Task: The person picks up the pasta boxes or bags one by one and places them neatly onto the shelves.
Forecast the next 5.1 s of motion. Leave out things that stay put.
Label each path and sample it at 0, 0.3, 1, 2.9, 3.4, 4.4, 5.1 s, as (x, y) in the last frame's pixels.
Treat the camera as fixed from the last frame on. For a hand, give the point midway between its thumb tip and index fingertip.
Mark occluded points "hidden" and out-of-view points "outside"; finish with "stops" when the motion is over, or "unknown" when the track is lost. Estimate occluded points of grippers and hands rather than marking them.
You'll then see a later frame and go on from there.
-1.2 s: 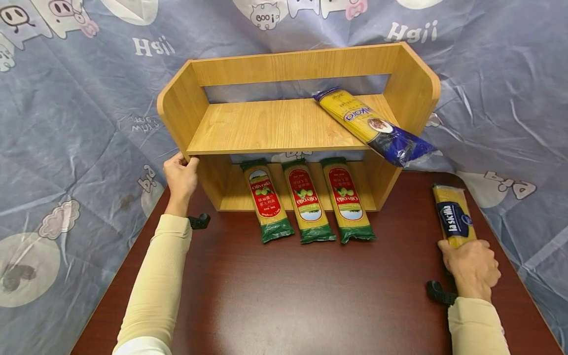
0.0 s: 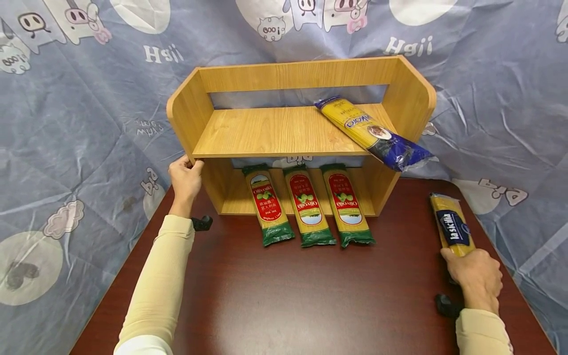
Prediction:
yellow and navy La Sicilia spaghetti bag: (457, 242) (463, 238) (480, 229) (523, 160) (502, 145) (414, 130) (359, 126)
right hand: (465, 257) (473, 254) (489, 248) (528, 171) (510, 160) (427, 154) (372, 148)

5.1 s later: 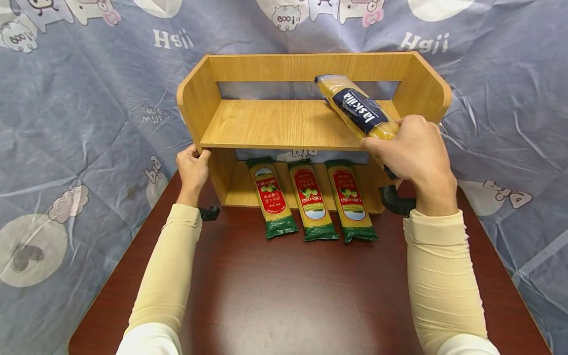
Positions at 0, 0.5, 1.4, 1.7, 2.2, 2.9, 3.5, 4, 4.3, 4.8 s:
yellow and navy La Sicilia spaghetti bag: (373, 122) (338, 116) (308, 117) (302, 119) (300, 120) (295, 122) stops
right hand: (385, 144) (354, 137) (321, 133) (317, 133) (311, 134) (305, 136) (306, 133) (305, 121) (307, 114) unknown

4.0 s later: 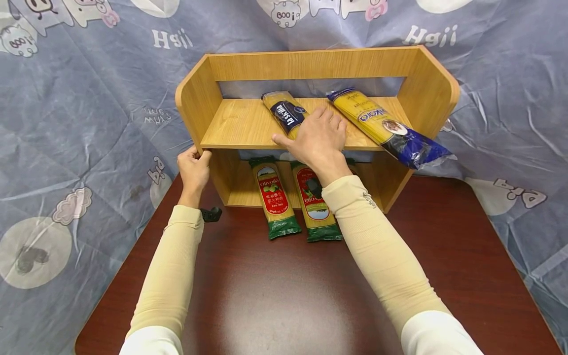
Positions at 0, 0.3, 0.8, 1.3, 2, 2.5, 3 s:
left hand: (216, 147) (216, 148) (215, 149) (214, 147) (212, 155) (223, 159) unknown

